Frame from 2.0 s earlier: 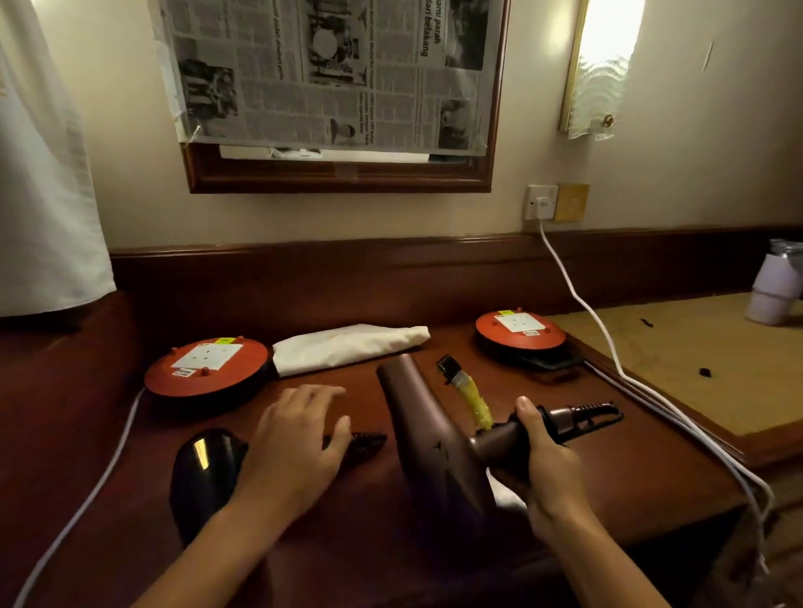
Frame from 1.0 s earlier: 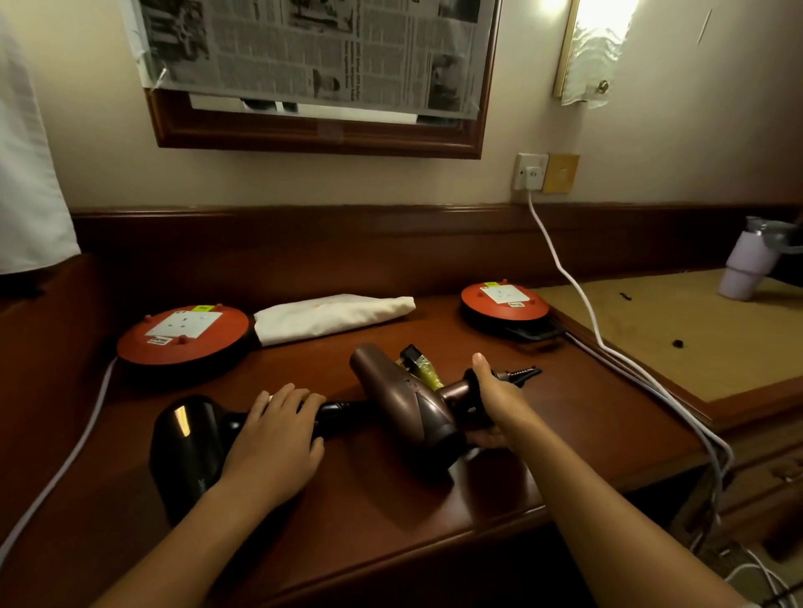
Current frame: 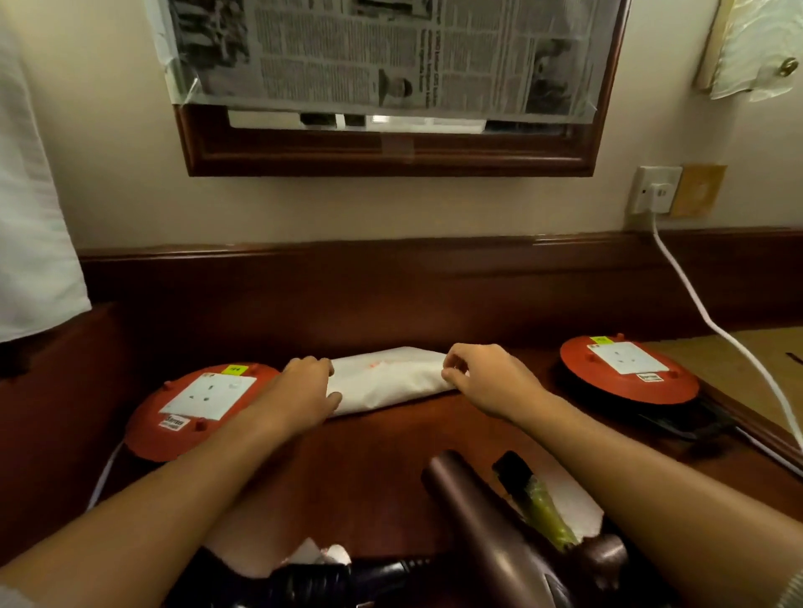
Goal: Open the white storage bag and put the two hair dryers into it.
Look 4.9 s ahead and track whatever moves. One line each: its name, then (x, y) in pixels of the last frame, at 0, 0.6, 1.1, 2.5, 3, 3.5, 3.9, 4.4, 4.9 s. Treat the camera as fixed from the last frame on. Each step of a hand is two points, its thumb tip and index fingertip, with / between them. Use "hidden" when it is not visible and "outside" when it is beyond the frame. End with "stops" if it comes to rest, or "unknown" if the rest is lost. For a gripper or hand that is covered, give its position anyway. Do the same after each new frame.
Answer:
white drawstring storage bag: (386, 379) (390, 380) (399, 410) (407, 398) (397, 395) (418, 399) (393, 420) (376, 349) (373, 461)
left hand: (340, 391)/(330, 367) (337, 372)/(338, 358) (362, 430)/(353, 398) (373, 325)/(378, 316) (271, 293)/(278, 293) (271, 237)/(240, 250) (250, 255)/(263, 254) (223, 311)/(187, 175) (236, 429)/(248, 377)
right hand: (443, 368)/(448, 371) (434, 378)/(441, 362) (458, 376)/(462, 396) (408, 343)/(404, 363) (469, 325)/(473, 316) (513, 159)/(568, 232) (494, 262)/(541, 266) (489, 305)/(484, 160) (480, 455)/(469, 380)

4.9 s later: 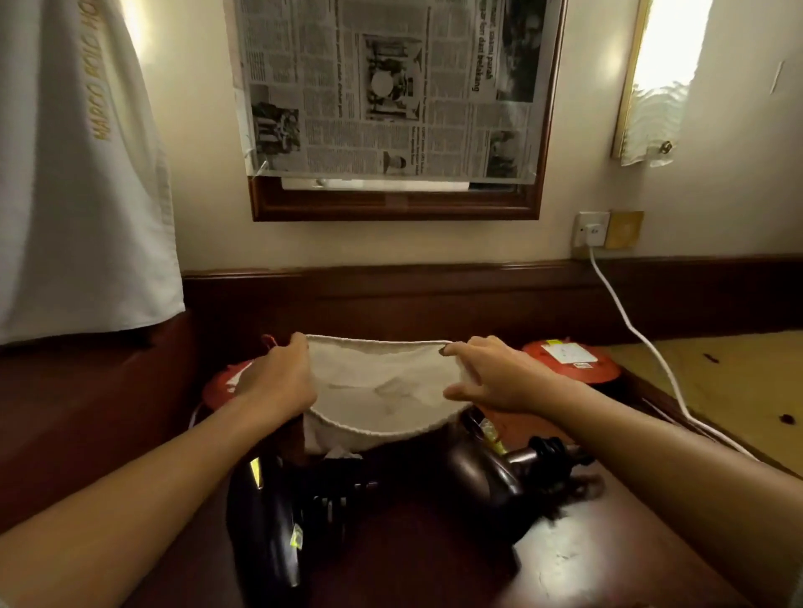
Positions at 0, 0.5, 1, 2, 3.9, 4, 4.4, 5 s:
brown hair dryer: (489, 474) (489, 474) (484, 476) (547, 407) (413, 380) (411, 377) (412, 378) (379, 409)
white drawstring storage bag: (380, 391) (397, 422) (402, 421) (416, 411) (455, 396) (450, 397) (435, 404) (388, 400)
left hand: (298, 374)/(303, 346) (329, 401)/(329, 391) (349, 444)/(349, 440) (398, 340)/(388, 352) (403, 346)/(450, 330) (392, 342)/(441, 323) (387, 360)/(447, 319) (369, 361)/(414, 328)
right hand: (444, 390)/(440, 350) (542, 516)/(504, 412) (520, 496)/(479, 391) (594, 450)/(564, 329) (383, 398)/(404, 393) (389, 415)/(399, 408) (378, 398)/(388, 387) (415, 385)/(424, 355)

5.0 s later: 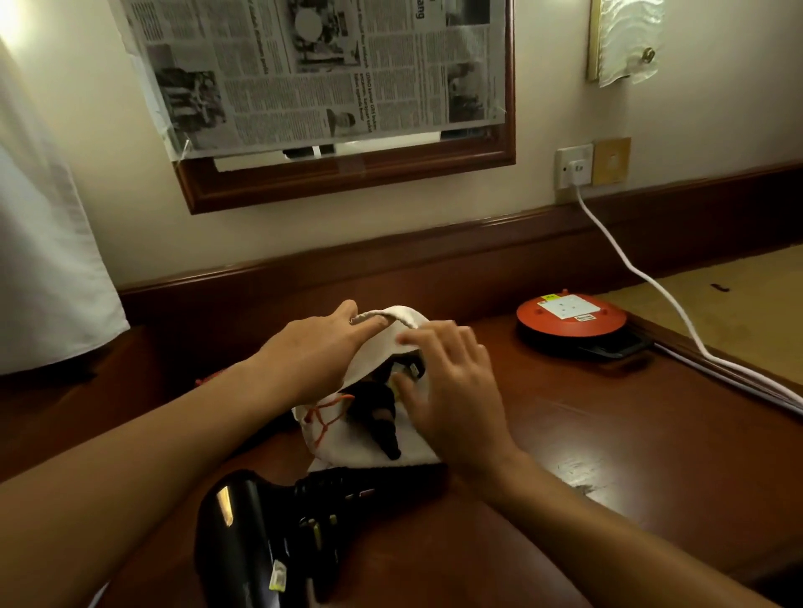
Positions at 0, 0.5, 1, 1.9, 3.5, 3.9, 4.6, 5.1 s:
black hair dryer: (255, 539) (255, 539) (255, 539) (255, 539) (375, 305) (359, 284) (380, 443) (359, 472)
white drawstring storage bag: (366, 395) (384, 395) (390, 389) (352, 411) (227, 588) stops
left hand: (340, 353)/(386, 307) (416, 434)/(389, 391) (348, 408)/(357, 385) (300, 395)/(313, 341) (380, 410)/(418, 362) (423, 350)/(391, 321) (376, 385)/(384, 339) (376, 385)/(365, 316)
right hand: (393, 374)/(398, 337) (450, 408)/(443, 394) (491, 412)/(481, 397) (350, 564)/(297, 468) (384, 375)/(430, 322) (359, 428)/(420, 328) (450, 294)/(392, 346) (435, 431)/(374, 329)

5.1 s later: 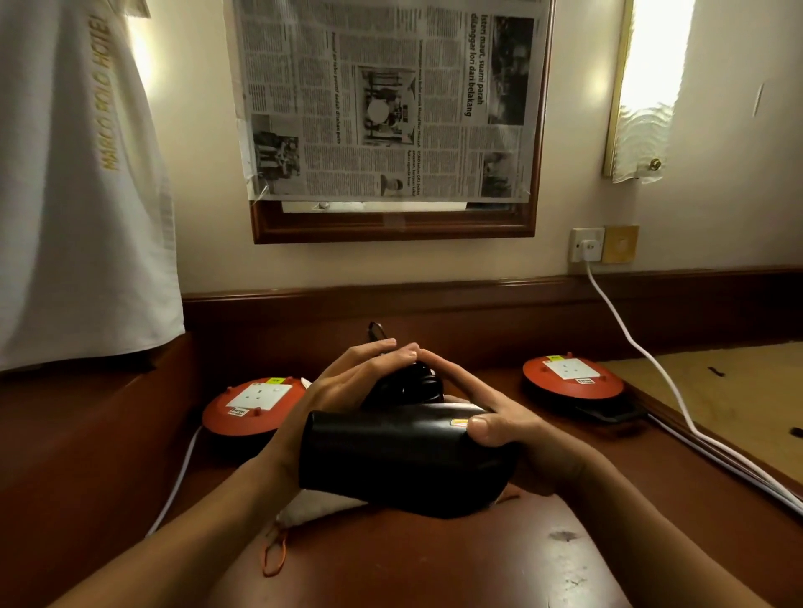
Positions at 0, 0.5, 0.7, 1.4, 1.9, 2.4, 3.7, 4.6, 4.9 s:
black hair dryer: (408, 451) (405, 454) (419, 449) (424, 554) (422, 558) (401, 456) (391, 451) (375, 419) (403, 433)
white drawstring storage bag: (320, 504) (320, 504) (320, 504) (384, 422) (386, 424) (376, 407) (435, 395) (404, 390) (380, 404)
left hand: (404, 406)/(402, 350) (411, 409)/(405, 343) (396, 417)/(372, 338) (349, 394)/(351, 395) (358, 389)/(356, 391) (339, 402)/(362, 394) (403, 400)/(453, 359) (359, 418)/(416, 375) (343, 441)/(382, 407)
right hand: (456, 439)/(410, 360) (459, 455)/(419, 356) (465, 450)/(437, 356) (464, 520)/(410, 444) (469, 520)/(414, 447) (416, 443)/(431, 391) (397, 415)/(397, 399) (387, 431)/(386, 390) (430, 434)/(434, 409)

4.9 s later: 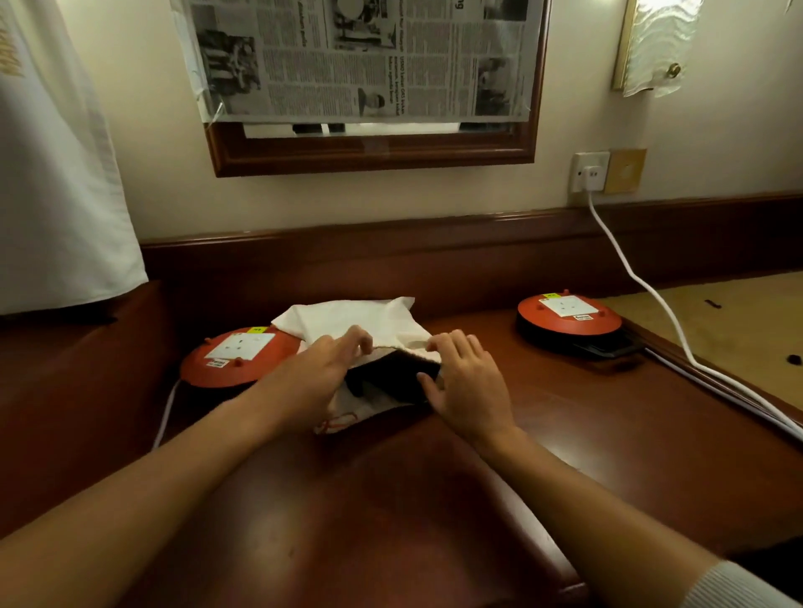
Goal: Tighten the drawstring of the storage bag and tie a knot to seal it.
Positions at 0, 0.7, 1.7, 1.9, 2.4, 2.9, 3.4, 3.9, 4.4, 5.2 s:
white drawstring storage bag: (364, 345) (364, 361) (370, 372) (369, 370) (369, 376) (373, 372) (372, 374) (370, 370) (373, 371) (379, 378)
left hand: (330, 388)/(371, 350) (338, 426)/(320, 421) (304, 445)/(304, 412) (283, 433)/(278, 431) (313, 428)/(287, 443) (227, 430)/(225, 429) (337, 453)/(322, 430) (261, 440)/(265, 424) (373, 447)/(367, 444) (359, 442)/(348, 469)
right hand: (423, 377)/(427, 351) (469, 398)/(447, 389) (478, 416)/(464, 410) (485, 410)/(467, 403) (487, 394)/(492, 424) (536, 387)/(529, 403) (482, 413)/(473, 403) (525, 386)/(508, 400) (443, 428)/(446, 435) (464, 414)/(466, 426)

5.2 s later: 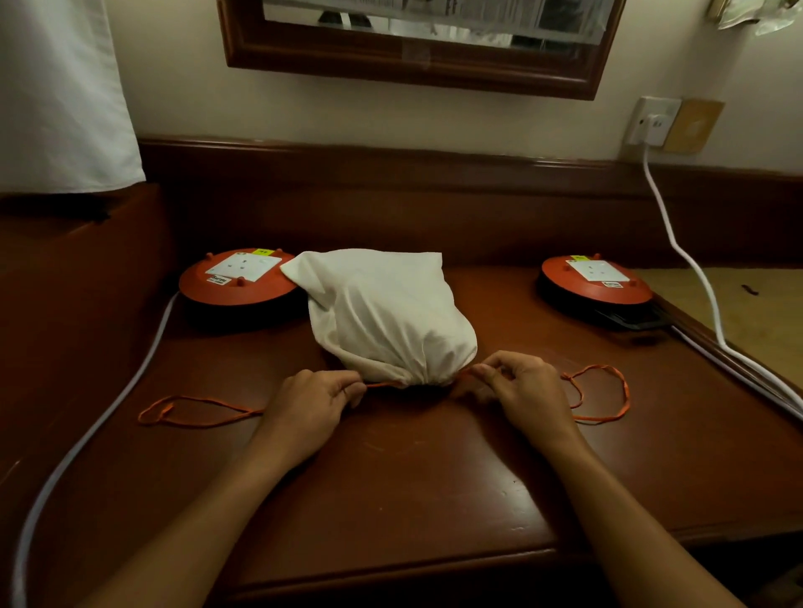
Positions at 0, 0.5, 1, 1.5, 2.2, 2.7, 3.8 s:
white drawstring storage bag: (389, 316) (382, 314) (383, 336) (375, 292) (379, 316) (379, 316) (415, 289)
left hand: (361, 378)/(347, 403) (345, 392)/(337, 421) (341, 330)/(326, 332) (399, 194)/(392, 182) (377, 213)/(371, 200) (296, 301)/(296, 283) (400, 307)/(391, 293)
right hand: (475, 365)/(475, 378) (482, 386)/(492, 407) (513, 279)/(502, 286) (426, 156)/(423, 163) (410, 213)/(401, 213) (455, 307)/(472, 292) (464, 304)/(471, 283)

